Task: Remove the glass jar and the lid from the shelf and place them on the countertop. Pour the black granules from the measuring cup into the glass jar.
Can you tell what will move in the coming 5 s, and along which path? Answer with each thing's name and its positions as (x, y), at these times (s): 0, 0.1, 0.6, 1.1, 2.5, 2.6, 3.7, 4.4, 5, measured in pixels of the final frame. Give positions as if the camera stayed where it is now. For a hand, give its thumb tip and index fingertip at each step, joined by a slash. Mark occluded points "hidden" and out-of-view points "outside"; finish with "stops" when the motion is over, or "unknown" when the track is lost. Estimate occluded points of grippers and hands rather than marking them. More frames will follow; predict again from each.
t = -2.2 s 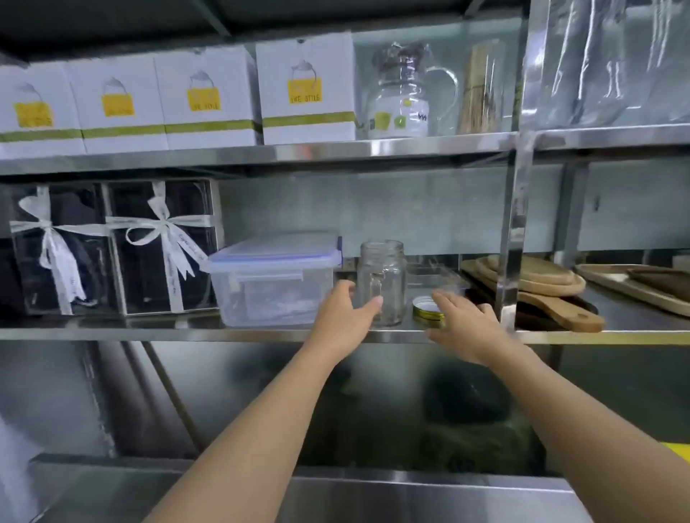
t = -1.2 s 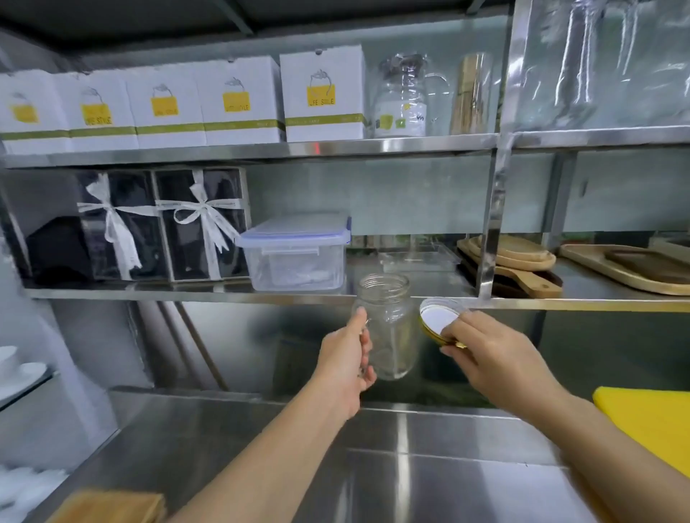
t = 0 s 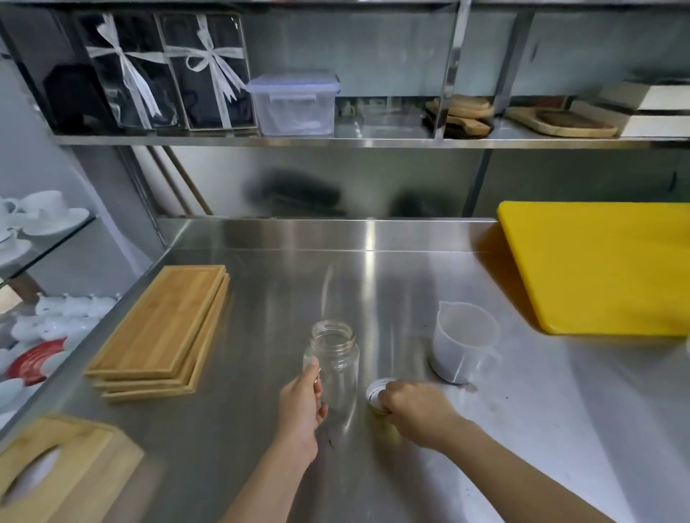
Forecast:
glass mason jar with handle: (333, 367) (336, 373) stops
gold metal jar lid: (379, 396) (383, 403) (396, 416) stops
translucent plastic measuring cup: (464, 343) (464, 343) (464, 343) (464, 343) (364, 316) (360, 316) (343, 321) (336, 320) (335, 319)
left hand: (318, 358)/(316, 384) (322, 367)/(320, 392) (325, 385)/(331, 422) (324, 386)/(336, 427) (329, 384)/(330, 427) stops
right hand: (393, 407)/(389, 409) (398, 416)/(392, 413) (418, 395)/(420, 402) (485, 352)/(485, 366) (353, 292)/(352, 286) (347, 293)/(346, 287) (327, 312)/(331, 306) (321, 322)/(329, 314) (322, 324)/(330, 317)

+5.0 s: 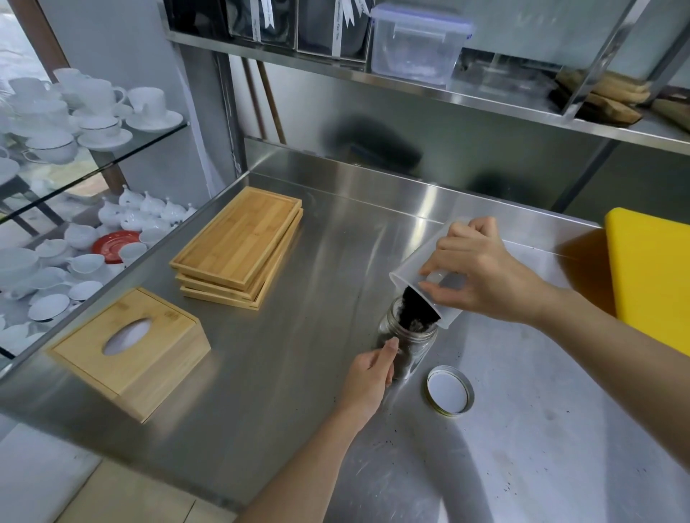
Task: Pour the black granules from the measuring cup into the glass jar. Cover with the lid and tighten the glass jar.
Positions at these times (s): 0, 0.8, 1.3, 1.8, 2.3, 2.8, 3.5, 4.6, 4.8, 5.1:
translucent plastic measuring cup: (432, 278) (428, 276) (427, 277) (426, 276) (426, 277) (425, 271) (425, 269) (498, 316) (504, 334) (512, 339)
right hand: (418, 279)/(428, 274) (416, 282)/(424, 272) (413, 287)/(420, 277) (413, 289)/(421, 280) (411, 291)/(421, 285) (411, 288)/(421, 283) (417, 296)/(423, 291) (538, 306)/(537, 319) (542, 343)/(534, 343) (553, 348)/(552, 348)

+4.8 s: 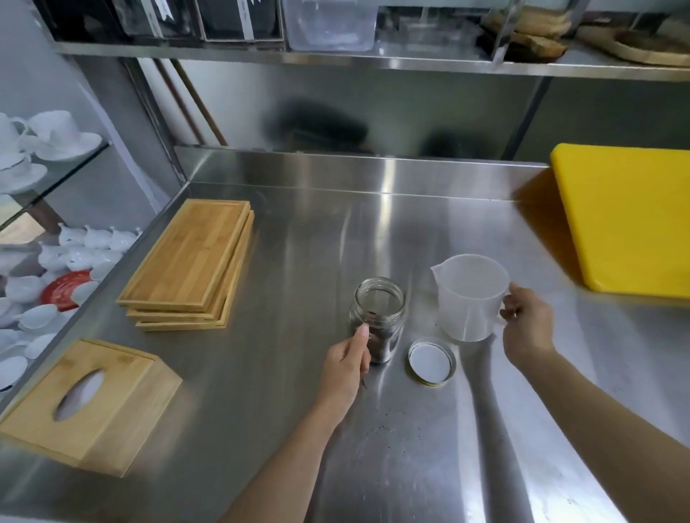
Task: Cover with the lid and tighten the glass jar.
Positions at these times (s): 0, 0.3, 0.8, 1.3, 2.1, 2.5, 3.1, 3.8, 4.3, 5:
glass mason jar with handle: (377, 319) (377, 319) (377, 319) (376, 321) (373, 326) (389, 332) (381, 335) (367, 329) (381, 341) (370, 358)
left hand: (365, 327)/(363, 365) (365, 326)/(361, 366) (366, 327)/(363, 367) (367, 327)/(364, 368) (334, 318)/(338, 317) (359, 308)/(374, 310) (345, 298)/(371, 307) (344, 296)/(382, 305) (357, 296)/(391, 313) (345, 319)/(374, 332)
right hand: (510, 294)/(502, 297) (520, 297)/(520, 297) (436, 330)/(436, 315) (416, 380)/(411, 328) (391, 361)/(405, 299) (379, 364)/(392, 303) (382, 374)/(382, 304) (405, 284)/(387, 289) (405, 301)/(374, 311) (390, 318)/(369, 336)

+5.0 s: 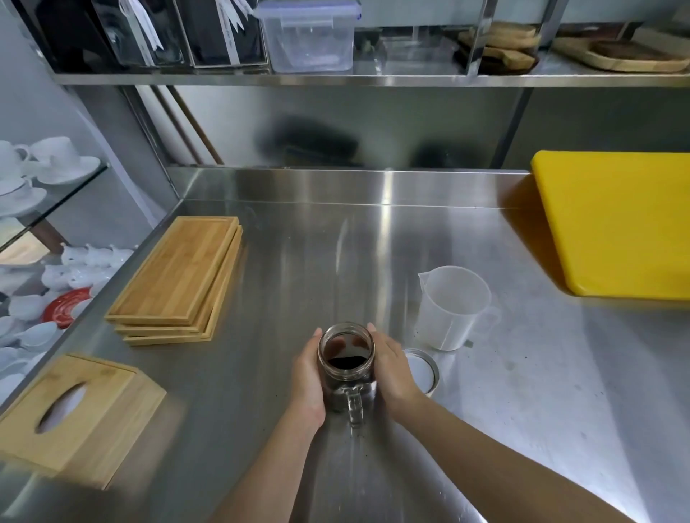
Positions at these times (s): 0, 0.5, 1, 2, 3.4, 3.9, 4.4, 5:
gold metal jar lid: (420, 372) (401, 378) (397, 322) (320, 354) (299, 360) stops
left hand: (322, 328)/(350, 341) (321, 331)/(348, 345) (325, 333)/(345, 344) (323, 329)/(343, 340) (377, 402)/(332, 331) stops
right hand: (365, 326)/(345, 344) (401, 393)/(384, 358) (381, 314)/(396, 296) (347, 374)/(318, 312) (343, 386)/(316, 323) (353, 374)/(306, 331) (327, 375)/(323, 313) (317, 360)/(346, 310)

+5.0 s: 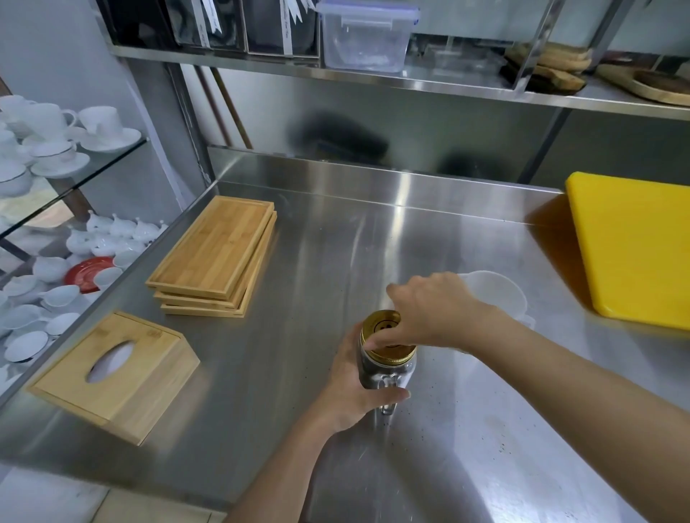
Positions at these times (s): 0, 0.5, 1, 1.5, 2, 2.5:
left hand: (411, 392)/(374, 321) (407, 392)/(372, 322) (399, 399)/(382, 332) (419, 398)/(382, 329) (420, 396)/(376, 331) (419, 409)/(368, 316)
right hand: (363, 343)/(390, 301) (383, 357)/(356, 322) (372, 363)/(359, 324) (362, 350)/(379, 322) (358, 346)/(384, 322) (350, 347)/(381, 305)

